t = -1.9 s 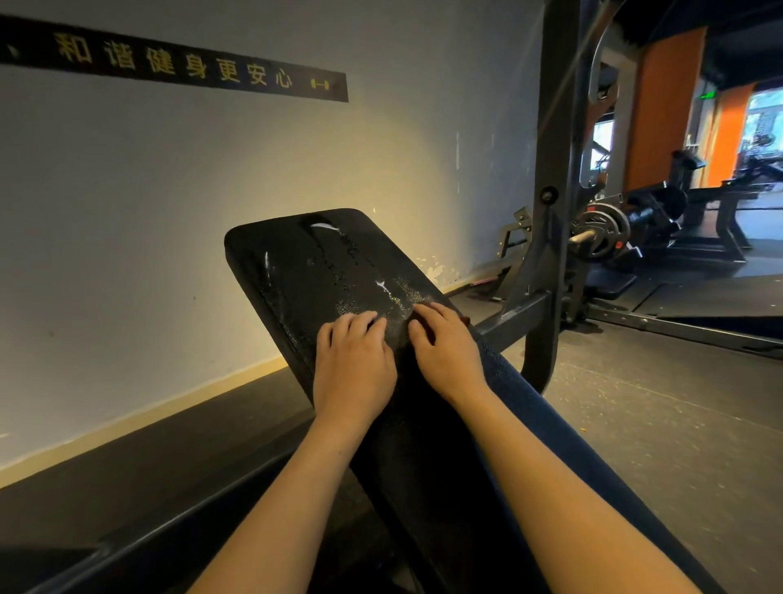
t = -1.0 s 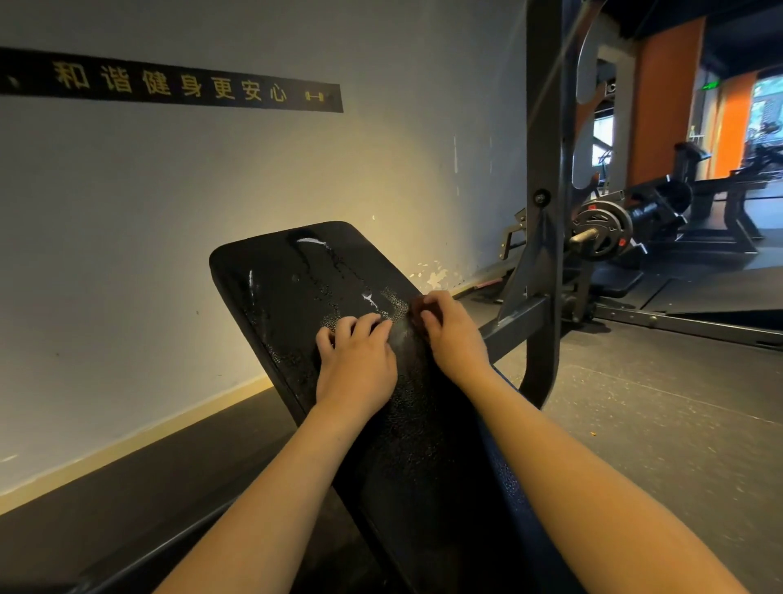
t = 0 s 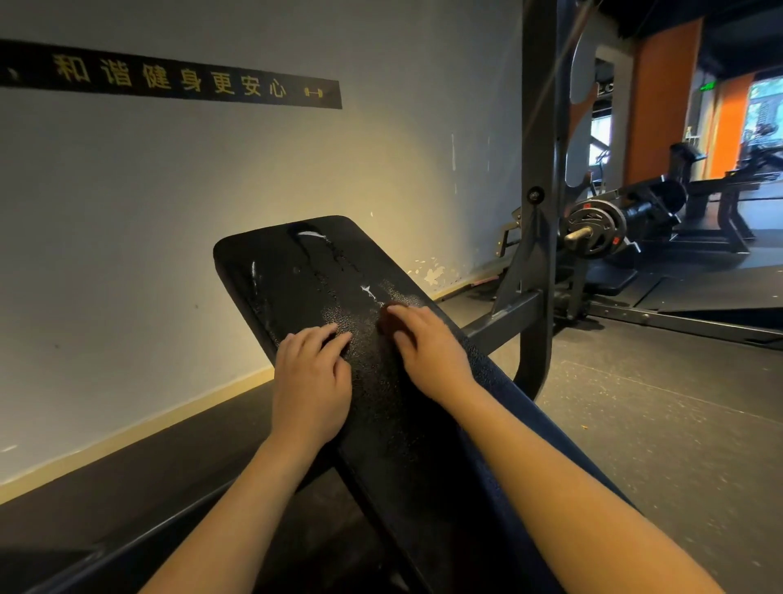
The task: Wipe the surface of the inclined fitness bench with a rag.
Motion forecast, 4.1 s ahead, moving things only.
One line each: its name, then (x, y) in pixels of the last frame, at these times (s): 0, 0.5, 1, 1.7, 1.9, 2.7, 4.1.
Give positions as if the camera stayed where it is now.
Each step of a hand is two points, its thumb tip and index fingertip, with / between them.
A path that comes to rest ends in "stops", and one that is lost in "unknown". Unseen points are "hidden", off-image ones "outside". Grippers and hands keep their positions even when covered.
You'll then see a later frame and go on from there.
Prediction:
dark reddish-brown rag: (393, 321) (364, 336) (363, 323) (372, 327) (421, 311) (385, 320) (244, 330)
left hand: (336, 353)/(343, 334) (336, 355)/(344, 329) (339, 346)/(341, 319) (352, 347)/(354, 324) (347, 353)/(350, 331) (361, 342)/(363, 319) (247, 338)/(246, 316)
right hand: (398, 330)/(393, 305) (380, 331)/(371, 311) (365, 349)/(357, 318) (380, 342)/(370, 318) (429, 320)/(424, 298) (390, 334)/(379, 311) (251, 328)/(247, 303)

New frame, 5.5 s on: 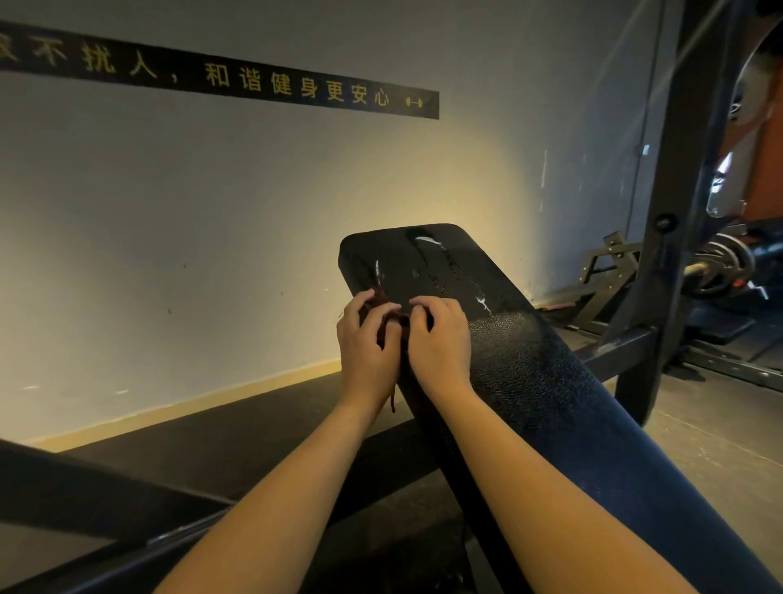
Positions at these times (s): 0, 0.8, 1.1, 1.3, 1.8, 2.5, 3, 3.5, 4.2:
dark reddish-brown rag: (385, 312) (387, 326) (387, 330) (379, 305) (394, 343) (401, 311) (396, 303) (392, 286) (439, 303)
left hand: (394, 319)/(400, 309) (394, 329)/(400, 314) (389, 332)/(396, 314) (379, 296)/(384, 284) (405, 355)/(407, 335) (388, 311)/(385, 289) (388, 322)/(374, 291) (385, 317)/(377, 290) (421, 317)/(424, 298)
right hand: (421, 306)/(411, 300) (424, 317)/(417, 307) (415, 333)/(408, 327) (416, 330)/(411, 324) (419, 340)/(410, 333) (412, 326)/(398, 302) (400, 315)/(391, 283) (388, 300)/(380, 295) (448, 308)/(446, 287)

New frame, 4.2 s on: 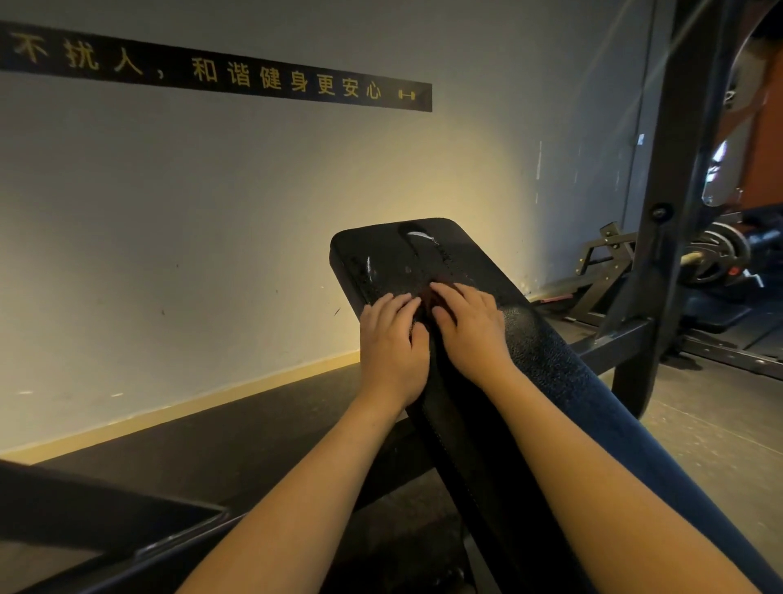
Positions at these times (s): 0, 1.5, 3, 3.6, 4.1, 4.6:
dark reddish-brown rag: (432, 300) (499, 297) (493, 281) (541, 300) (516, 288) (463, 277)
left hand: (414, 315)/(417, 295) (441, 314)/(441, 295) (442, 315)/(437, 292) (457, 309)/(452, 290) (451, 304)/(448, 293) (390, 313)/(387, 292)
right hand: (441, 305)/(439, 283) (496, 308)/(494, 285) (494, 293)/(491, 267) (540, 311)/(543, 289) (513, 302)/(512, 277) (466, 288)/(466, 262)

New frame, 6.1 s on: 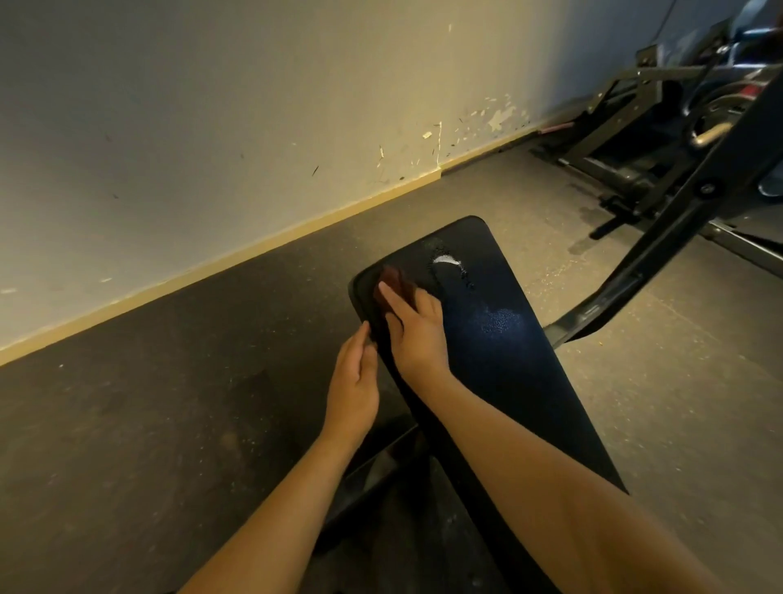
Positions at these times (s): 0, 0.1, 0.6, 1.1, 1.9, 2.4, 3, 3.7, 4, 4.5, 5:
dark reddish-brown rag: (394, 289) (395, 310) (396, 294) (417, 336) (405, 341) (404, 331) (401, 348) (393, 321) (392, 343) (388, 334) (364, 270)
left hand: (370, 347)/(364, 321) (371, 349)/(367, 324) (371, 342)/(368, 321) (393, 345)/(386, 321) (386, 342)/(382, 320) (387, 342)/(383, 319) (380, 340)/(381, 320) (375, 341)/(372, 318) (375, 337)/(373, 318) (371, 345)/(381, 328) (358, 282)/(351, 254)
right hand: (391, 316)/(387, 283) (393, 348)/(386, 311) (399, 316)/(392, 284) (437, 337)/(435, 305) (409, 349)/(411, 319) (410, 334)/(416, 308) (411, 345)/(410, 319) (403, 322)/(396, 298) (394, 352)/(387, 329) (389, 343)/(388, 318) (376, 272)/(383, 255)

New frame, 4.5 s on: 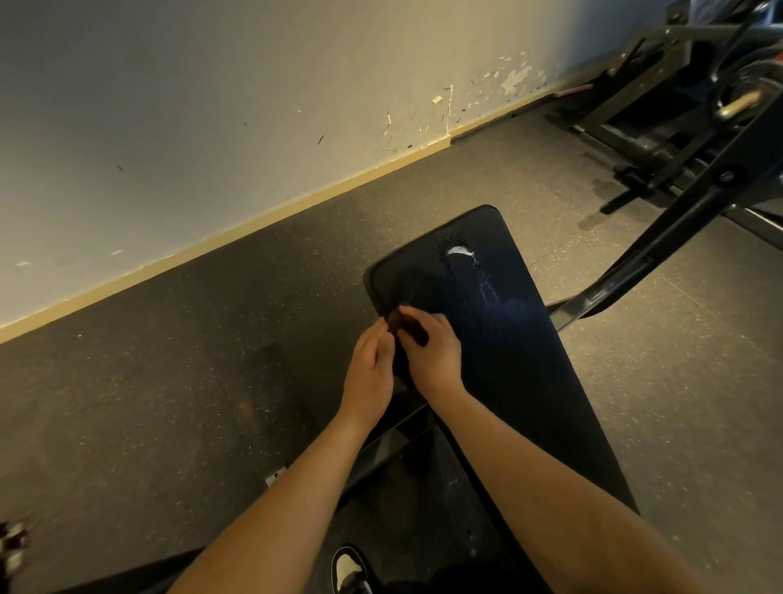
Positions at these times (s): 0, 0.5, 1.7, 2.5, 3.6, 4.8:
dark reddish-brown rag: (403, 325) (381, 264) (378, 277) (439, 289) (405, 280) (490, 251)
left hand: (388, 336)/(396, 319) (375, 276)/(368, 247) (377, 286)/(368, 270) (441, 325)/(436, 281) (384, 269)/(387, 254) (429, 270)/(427, 251)
right hand: (404, 334)/(403, 310) (393, 267)/(399, 248) (407, 305)/(418, 276) (433, 295)/(434, 278) (402, 285)/(406, 262) (479, 264)/(488, 244)

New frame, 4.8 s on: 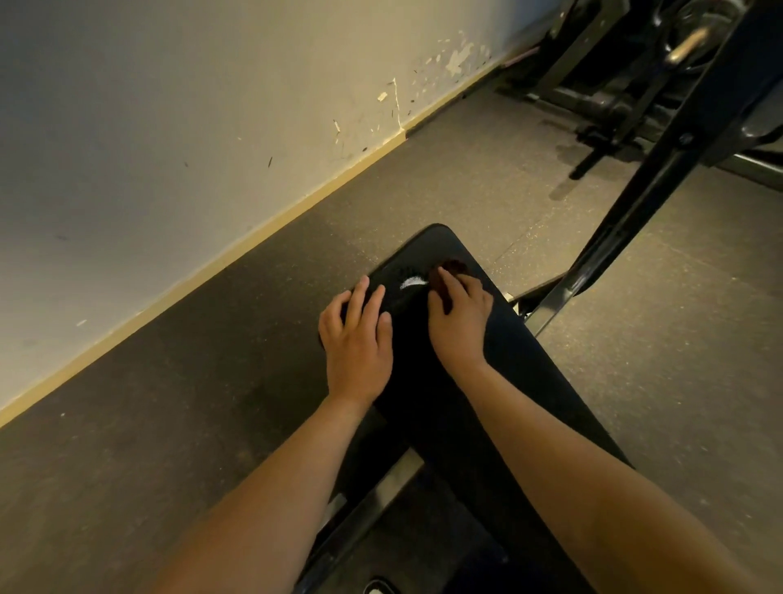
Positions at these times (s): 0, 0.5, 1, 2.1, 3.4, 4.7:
dark reddish-brown rag: (447, 277) (435, 269) (424, 298) (424, 269) (403, 271) (481, 262)
left hand: (382, 316)/(377, 291) (380, 315)/(379, 291) (378, 313)/(378, 291) (382, 315)/(378, 291) (383, 320)/(375, 294) (431, 288)/(425, 261)
right hand: (437, 294)/(443, 269) (437, 277)/(434, 260) (437, 292)/(432, 265) (431, 279)/(426, 262) (408, 293)/(395, 271) (484, 283)/(483, 257)

